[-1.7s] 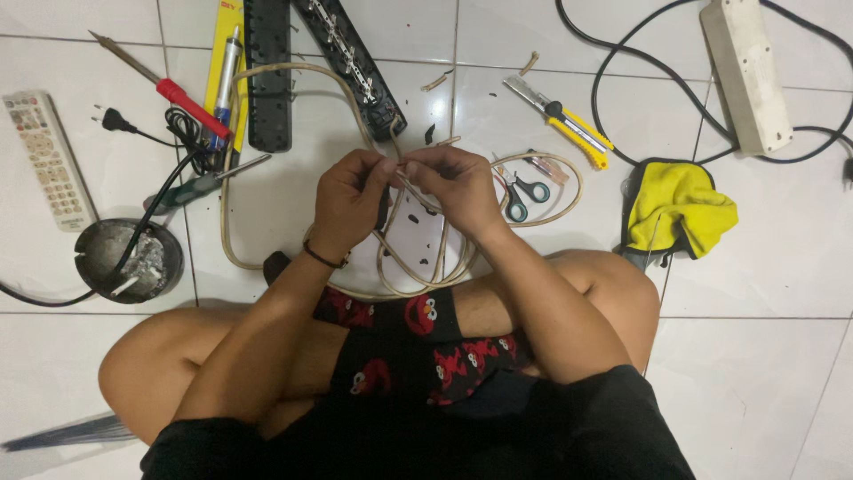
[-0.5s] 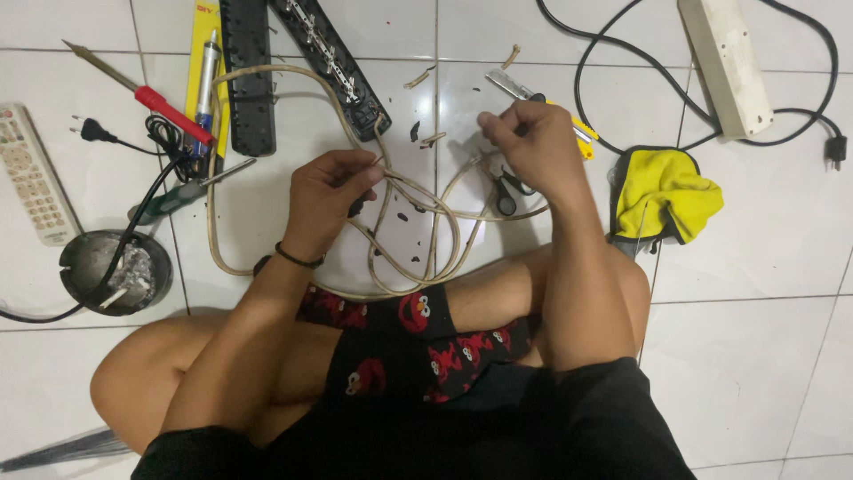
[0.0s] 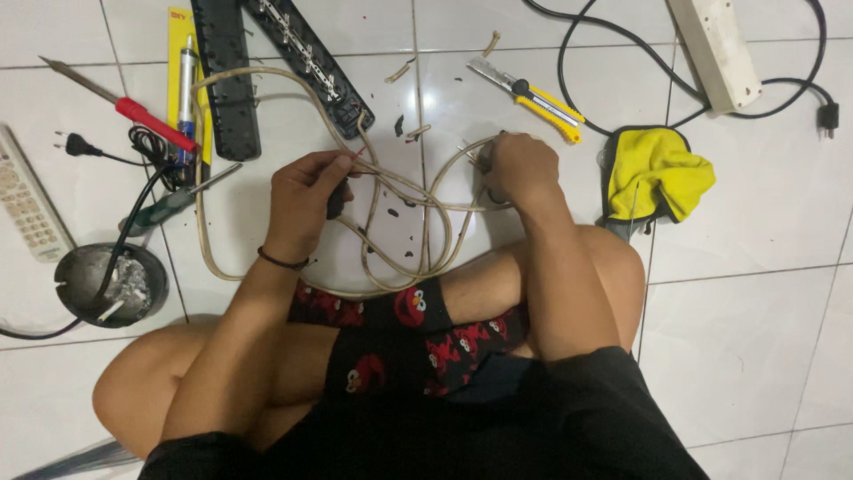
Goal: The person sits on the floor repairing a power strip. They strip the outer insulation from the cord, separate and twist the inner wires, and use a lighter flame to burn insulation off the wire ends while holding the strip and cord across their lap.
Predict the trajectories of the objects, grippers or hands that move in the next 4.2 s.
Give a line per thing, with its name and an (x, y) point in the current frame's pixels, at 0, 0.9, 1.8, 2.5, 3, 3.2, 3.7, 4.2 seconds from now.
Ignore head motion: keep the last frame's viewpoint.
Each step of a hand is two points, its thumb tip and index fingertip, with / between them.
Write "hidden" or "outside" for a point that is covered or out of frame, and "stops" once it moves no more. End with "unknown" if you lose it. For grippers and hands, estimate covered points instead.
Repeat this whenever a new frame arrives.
black plug with short wires: (336, 199) (335, 206) (329, 198) (335, 221) stops
translucent lighter: hidden hidden (488, 108) (397, 177) (392, 185) stops
left hand: (357, 142)/(365, 137) (366, 163)/(362, 152) (347, 135)/(360, 135) (365, 182)/(374, 179) (374, 182)/(381, 184) stops
right hand: (485, 172)/(493, 156) (507, 136)/(513, 117) (488, 66)/(473, 60) (400, 148)/(379, 165) (381, 143)/(366, 155) (375, 142)/(362, 153) stops

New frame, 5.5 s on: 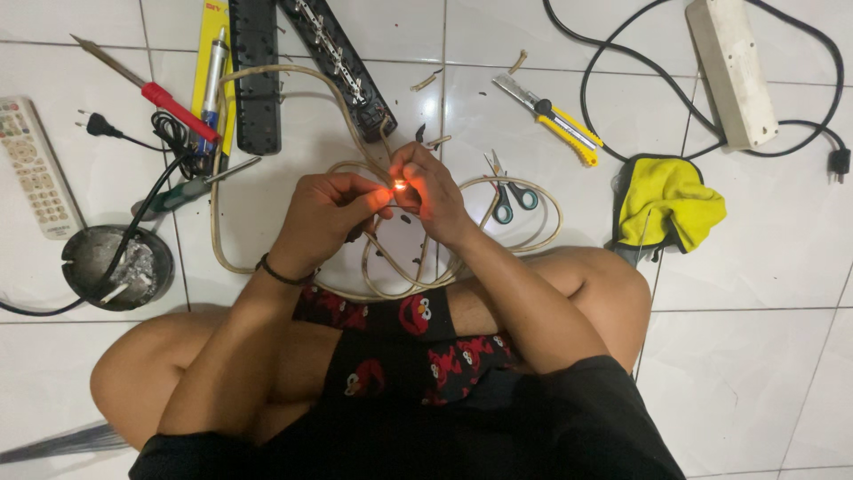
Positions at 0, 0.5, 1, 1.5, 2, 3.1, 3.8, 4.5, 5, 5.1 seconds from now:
black plug with short wires: (355, 228) (355, 227) (355, 227) (347, 203) (352, 204) (354, 206) (347, 219) stops
translucent lighter: (407, 195) (406, 195) (406, 195) (452, 152) (427, 175) (420, 178) (469, 132) (407, 170) (410, 192) (410, 193)
left hand: (393, 186)/(398, 192) (395, 185)/(400, 192) (393, 189)/(397, 198) (393, 185)/(392, 183) (393, 193)/(389, 190) (394, 195)/(391, 196) (381, 175)/(389, 176) (366, 167)/(389, 167) (378, 166)/(385, 163) (379, 168)/(386, 167)
right hand: (404, 161)/(390, 168) (396, 156)/(381, 165) (400, 158)/(384, 168) (415, 162)/(417, 118) (391, 189)/(391, 154) (400, 189)/(399, 178) (439, 128)/(441, 106) (391, 159)/(370, 147) (382, 144)/(378, 185) (375, 153)/(378, 186)

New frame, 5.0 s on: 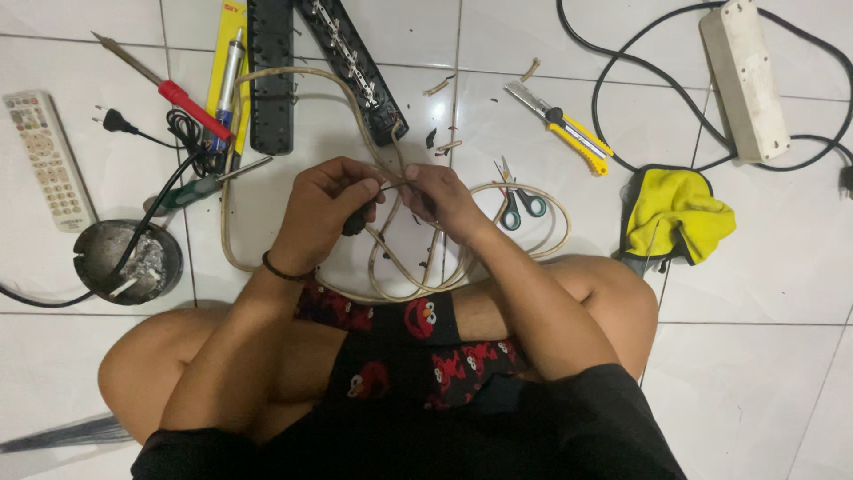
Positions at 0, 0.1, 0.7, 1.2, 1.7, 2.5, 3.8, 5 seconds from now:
black plug with short wires: (356, 219) (358, 219) (356, 229) (363, 232) (363, 232) (364, 231) (356, 203) (354, 200)
translucent lighter: (420, 196) (419, 197) (417, 194) (417, 203) (416, 204) (416, 205) (444, 166) (453, 163)
left hand: (389, 169)/(396, 167) (390, 171)/(397, 170) (394, 183)/(396, 188) (402, 188)/(406, 195) (403, 189)/(406, 198) (395, 194)/(396, 210) (397, 193)/(392, 195) (395, 189)/(390, 194)
right hand: (393, 148)/(388, 188) (386, 156)/(388, 189) (408, 138)/(380, 184) (405, 155)/(382, 192) (404, 155)/(382, 193) (397, 163)/(381, 191) (415, 192)/(411, 149) (414, 185)/(412, 150)

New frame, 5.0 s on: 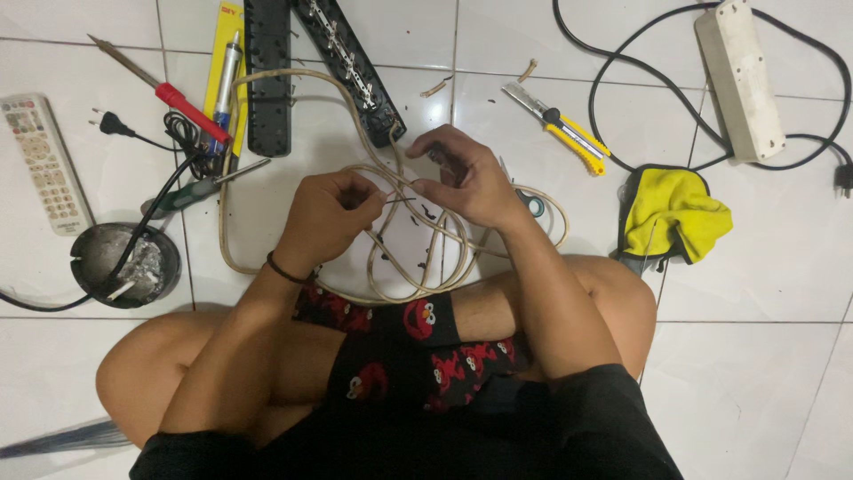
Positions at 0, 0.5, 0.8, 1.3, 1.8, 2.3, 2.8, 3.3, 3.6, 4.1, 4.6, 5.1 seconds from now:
black plug with short wires: (352, 201) (351, 199) (353, 201) (344, 198) (341, 212) (358, 218) (362, 206) (359, 206) (351, 217) (359, 203) (367, 205) (342, 204)
translucent lighter: (450, 164) (457, 152) (446, 161) (473, 142) (446, 171) (449, 169) (441, 173) (451, 162) (484, 144) (437, 179) (433, 179) (516, 127)
left hand: (394, 190)/(388, 195) (392, 188)/(388, 192) (395, 190)/(389, 194) (387, 184)/(385, 188) (367, 159)/(383, 166) (387, 177)/(387, 184) (399, 196)/(393, 199) (397, 193)/(391, 196) (380, 180)/(379, 186) (396, 194)/(392, 196) (404, 196)/(401, 200) (356, 151)/(372, 163)
right hand: (412, 186)/(410, 152) (423, 151)/(420, 139) (403, 175)/(397, 142) (438, 144)/(448, 124) (427, 173)/(435, 162) (414, 174)/(406, 146) (404, 184)/(408, 161) (432, 159)/(441, 141) (446, 135)/(439, 128) (402, 189)/(401, 180) (417, 188)/(416, 173) (481, 94)/(486, 122)

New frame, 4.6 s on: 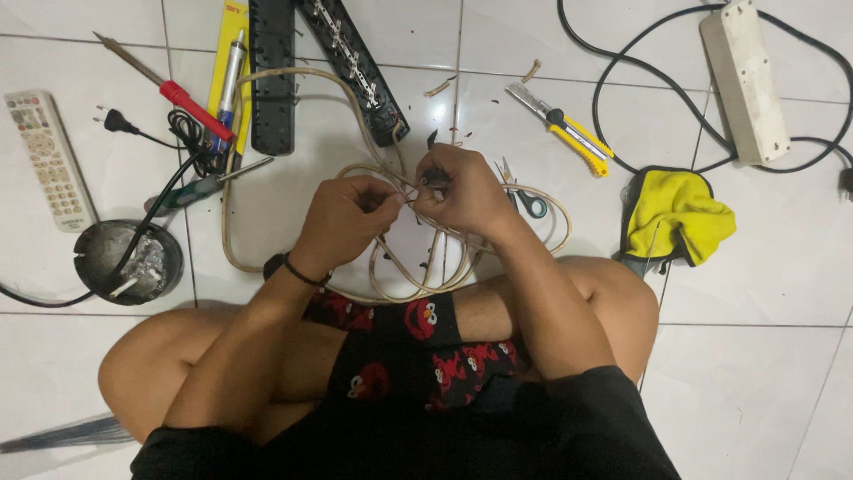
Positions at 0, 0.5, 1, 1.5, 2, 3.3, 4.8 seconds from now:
black plug with short wires: (369, 204) (345, 203) (353, 210) (352, 195) (360, 195) (363, 201) (365, 202)
translucent lighter: (436, 179) (519, 127) (475, 144) (438, 197) hidden (436, 170) hidden
left hand: (406, 196)/(404, 199) (359, 150)/(375, 163) (379, 165)/(383, 160) (382, 182)/(376, 172) (382, 186)/(375, 177) (392, 195)/(387, 184) (403, 199)/(400, 194)
right hand: (419, 188)/(419, 173) (485, 94)/(489, 122) (437, 142)/(422, 126) (439, 194)/(434, 178) (411, 198)/(411, 159) (431, 156)/(429, 151) (401, 190)/(398, 183)

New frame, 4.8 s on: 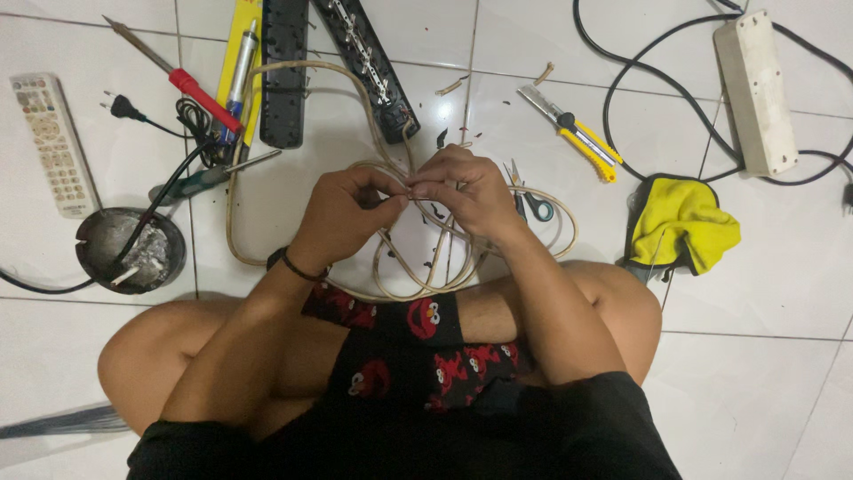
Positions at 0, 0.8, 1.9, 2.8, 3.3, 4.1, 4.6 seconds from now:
translucent lighter: hidden hidden hidden (457, 172) (445, 170) (438, 191) (428, 201)
left hand: (411, 198)/(407, 192) (411, 200)/(408, 193) (398, 169)/(380, 134) (388, 153)/(398, 148) (384, 144)/(396, 151) (406, 180)/(399, 167) (411, 183)/(409, 183)
right hand: (409, 188)/(407, 181) (413, 188)/(418, 185) (407, 199)/(407, 175) (485, 179)/(488, 164) (438, 173)/(443, 160) (438, 139)/(423, 199) (425, 155)/(414, 190)

